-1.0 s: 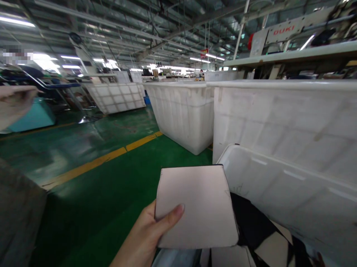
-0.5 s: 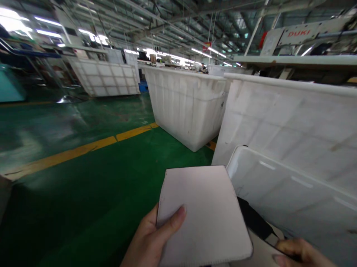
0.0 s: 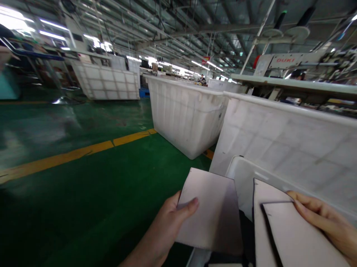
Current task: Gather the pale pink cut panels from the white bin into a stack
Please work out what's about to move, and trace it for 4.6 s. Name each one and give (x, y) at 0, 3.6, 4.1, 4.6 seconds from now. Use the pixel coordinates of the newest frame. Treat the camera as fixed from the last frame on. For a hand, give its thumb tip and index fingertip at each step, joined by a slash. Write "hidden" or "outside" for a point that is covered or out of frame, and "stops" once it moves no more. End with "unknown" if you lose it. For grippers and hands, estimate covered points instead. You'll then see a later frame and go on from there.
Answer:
stack of pale pink panels: (211, 211) (202, 232) hidden hidden
left hand: (197, 195)/(200, 190) (189, 220)/(182, 211) unknown

